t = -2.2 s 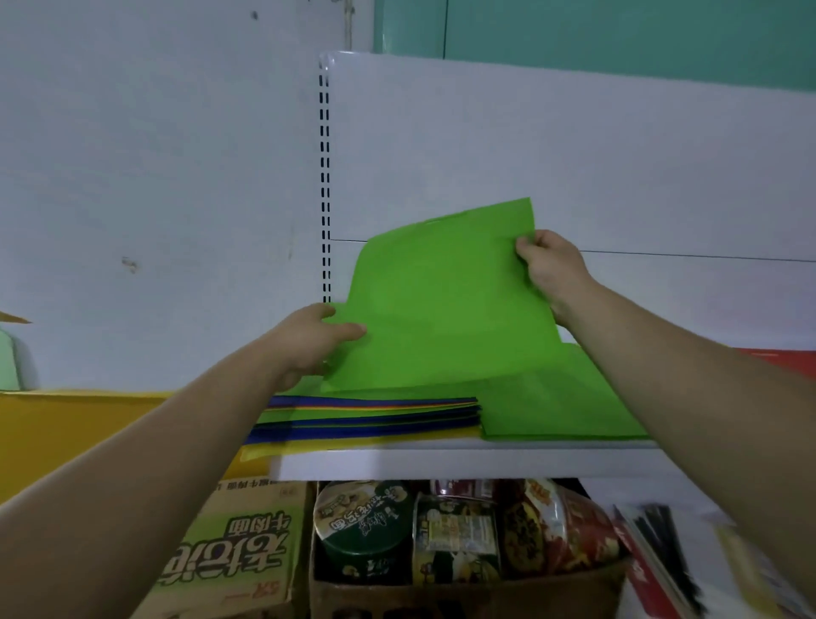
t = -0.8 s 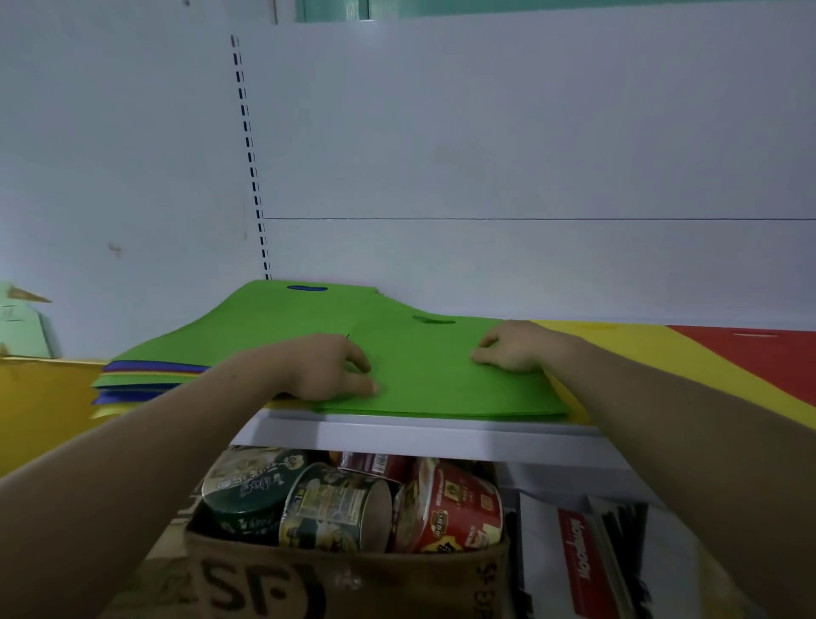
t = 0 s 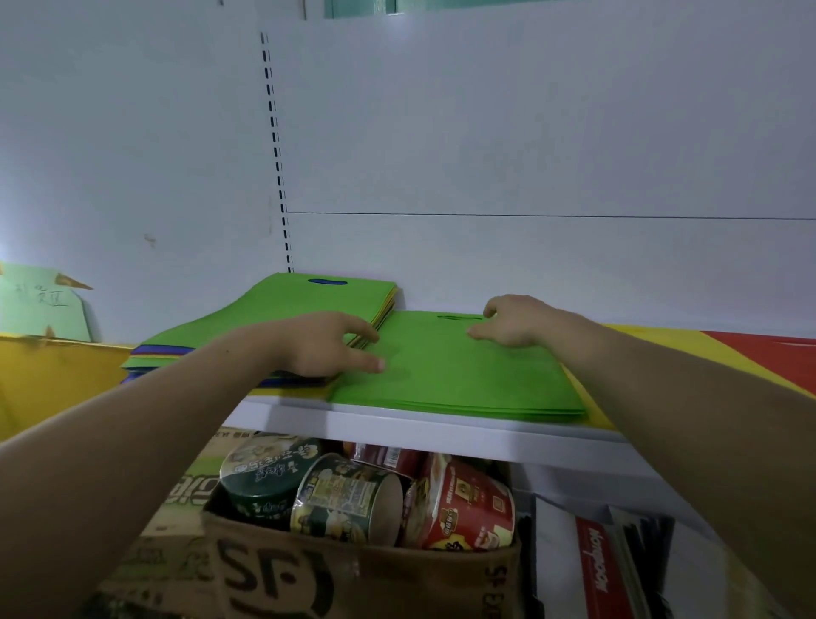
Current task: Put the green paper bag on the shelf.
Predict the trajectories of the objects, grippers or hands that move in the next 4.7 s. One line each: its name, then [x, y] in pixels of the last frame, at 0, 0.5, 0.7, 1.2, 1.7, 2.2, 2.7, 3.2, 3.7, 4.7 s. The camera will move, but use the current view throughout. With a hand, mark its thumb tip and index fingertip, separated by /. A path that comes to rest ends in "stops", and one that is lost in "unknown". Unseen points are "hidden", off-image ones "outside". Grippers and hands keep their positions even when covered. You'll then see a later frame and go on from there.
green bag: [283, 310] [283, 310] [273, 314] [279, 314] [272, 273] [320, 252] [451, 233] [459, 317] [454, 358] [440, 357]
left hand: [386, 365]/[380, 335] [242, 326]/[241, 308] [209, 320]/[214, 305] [218, 330]/[220, 321] [211, 311]/[210, 289] [244, 284]/[246, 246] [356, 284]/[346, 246] [374, 339]/[371, 301] [384, 379]/[377, 353] [397, 366]/[391, 334]
right hand: [466, 327]/[486, 311] [348, 309]/[383, 291] [328, 312]/[371, 305] [364, 317]/[379, 306] [355, 243]/[356, 237] [423, 232]/[435, 223] [549, 228]/[562, 216] [539, 290]/[538, 286] [508, 340]/[527, 325] [468, 327]/[488, 314]

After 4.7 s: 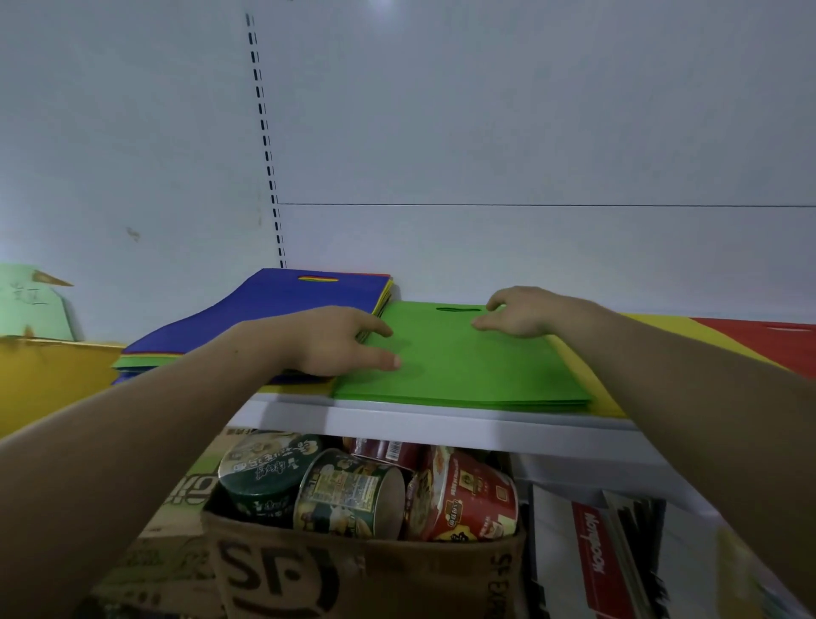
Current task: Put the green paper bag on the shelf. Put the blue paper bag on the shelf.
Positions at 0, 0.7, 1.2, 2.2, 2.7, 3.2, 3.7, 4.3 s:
blue bag: [274, 304] [274, 304] [274, 314] [294, 242] [392, 263] outside outside outside
left hand: [401, 359]/[392, 328] [214, 325]/[216, 303] [194, 335]/[202, 316] [192, 290]/[187, 260] [249, 284]/[246, 236] [715, 372]/[719, 287] outside outside
right hand: [469, 319]/[487, 305] [313, 300]/[351, 280] [324, 312]/[366, 311] [352, 226]/[351, 222] [488, 242]/[490, 238] outside unknown

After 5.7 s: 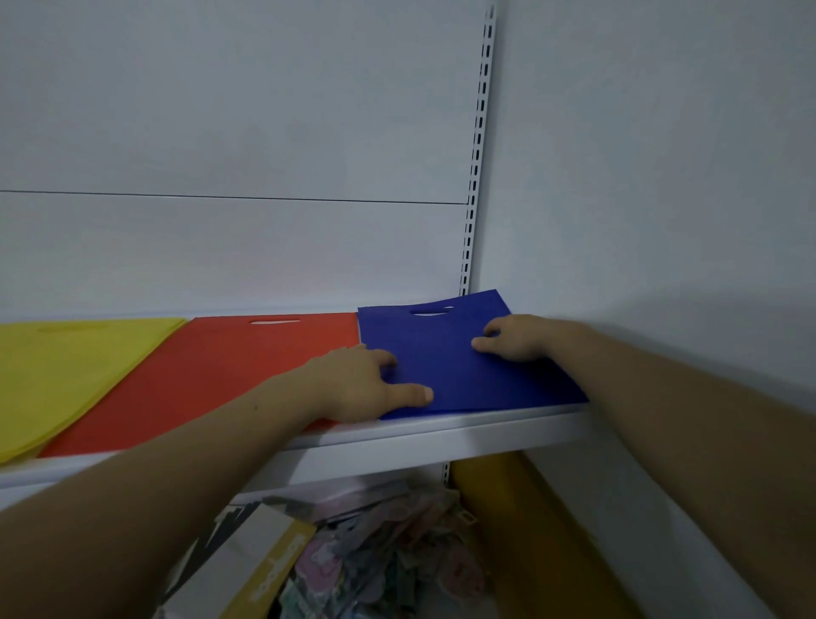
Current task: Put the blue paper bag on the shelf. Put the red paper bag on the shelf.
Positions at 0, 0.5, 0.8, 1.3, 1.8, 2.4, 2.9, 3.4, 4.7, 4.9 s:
blue bag: [459, 357] [462, 364] [467, 363] [331, 389] stops
left hand: [434, 390]/[397, 359] [437, 414]/[418, 367] [438, 411]/[421, 368] [303, 363]/[295, 315] outside outside outside outside outside outside
right hand: [471, 339]/[485, 333] [465, 343]/[481, 333] [465, 342]/[484, 334] [376, 296]/[404, 278] outside outside outside outside outside outside

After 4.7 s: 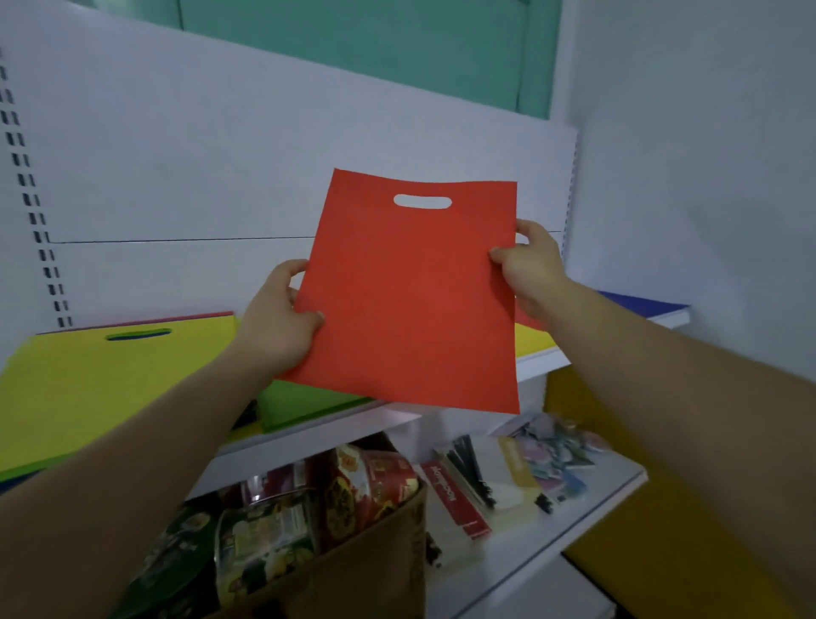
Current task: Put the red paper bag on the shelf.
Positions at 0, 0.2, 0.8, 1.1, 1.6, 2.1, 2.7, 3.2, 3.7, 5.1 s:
red bag: [411, 291] [493, 284] [615, 282] [604, 266] [550, 257] [533, 296] [542, 321] [541, 320] [540, 320] [502, 316]
left hand: [318, 307]/[314, 259] [416, 302]/[409, 254] [555, 293]/[549, 254] [551, 273]/[546, 242] [520, 264]/[510, 237] [533, 299]/[514, 277] [580, 333]/[544, 319] [577, 335]/[545, 318] [575, 333]/[545, 317] [505, 329]/[469, 306]
right hand: [496, 252]/[503, 223] [579, 244]/[587, 214] [691, 255]/[702, 226] [673, 258]/[681, 223] [597, 242]/[606, 217] [563, 272]/[557, 253] [553, 309]/[543, 305] [552, 306]/[546, 310] [550, 308]/[537, 306] [467, 295]/[449, 284]

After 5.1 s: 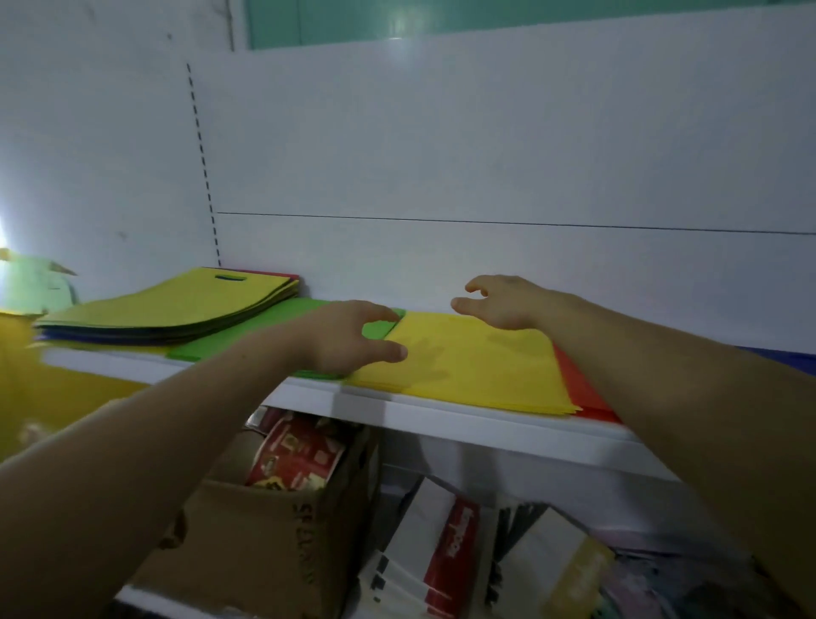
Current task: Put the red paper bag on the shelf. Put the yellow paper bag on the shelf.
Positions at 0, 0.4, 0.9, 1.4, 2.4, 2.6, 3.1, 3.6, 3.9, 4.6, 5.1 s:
yellow bag: [179, 300] [179, 300] [179, 300] [196, 308] [211, 284] [208, 265] [183, 245] [239, 246] [356, 284] [513, 274] [484, 322]
left hand: [407, 350]/[403, 310] [177, 341]/[189, 306] [141, 306]/[148, 282] [150, 292]/[157, 279] [142, 297]/[151, 283] [134, 285]/[141, 259] [106, 259]/[111, 225] [150, 257]/[160, 213] [254, 290]/[265, 237] [413, 268]/[424, 232] [397, 302]/[403, 267]
right hand: [449, 301]/[465, 286] [257, 293]/[290, 281] [204, 284]/[233, 272] [232, 287]/[262, 274] [259, 245]/[270, 250] [256, 223]/[265, 226] [235, 205]/[246, 195] [311, 193]/[322, 175] [461, 215]/[489, 192] [640, 218]/[667, 201] [561, 274]/[567, 274]

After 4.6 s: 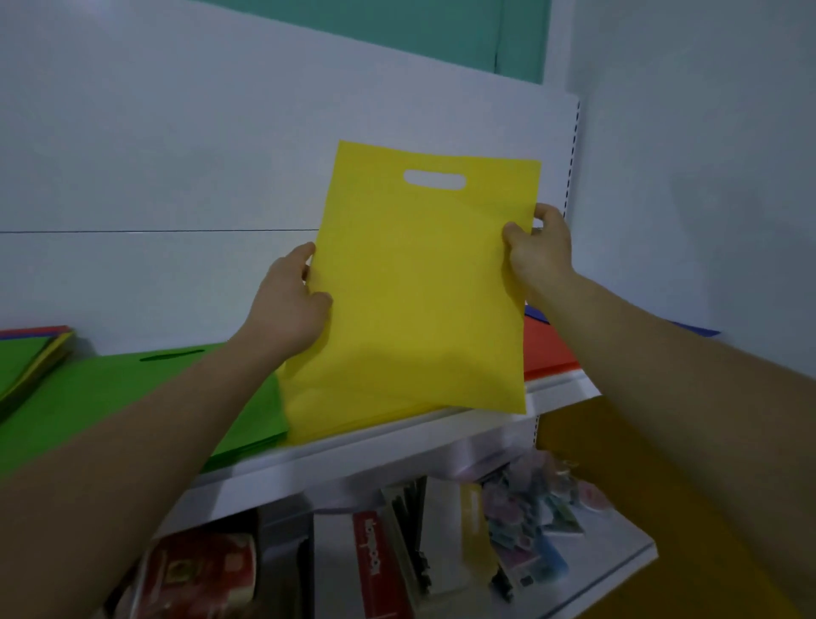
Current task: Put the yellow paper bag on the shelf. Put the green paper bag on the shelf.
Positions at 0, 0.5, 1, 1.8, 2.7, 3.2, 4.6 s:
yellow bag: [418, 278] [379, 329] [376, 377] [376, 368] [319, 363] [319, 363] hidden
green bag: [19, 360] [19, 360] [19, 360] [19, 360] [19, 360] [19, 360] [137, 286]
left hand: [326, 287]/[325, 245] [302, 329]/[292, 288] [369, 412]/[342, 381] [364, 423]/[339, 388] [87, 424]/[54, 362] outside outside
right hand: [511, 223]/[521, 209] [435, 272]/[435, 272] [404, 343]/[405, 320] [399, 353]/[404, 344] [177, 335]/[203, 300] outside outside

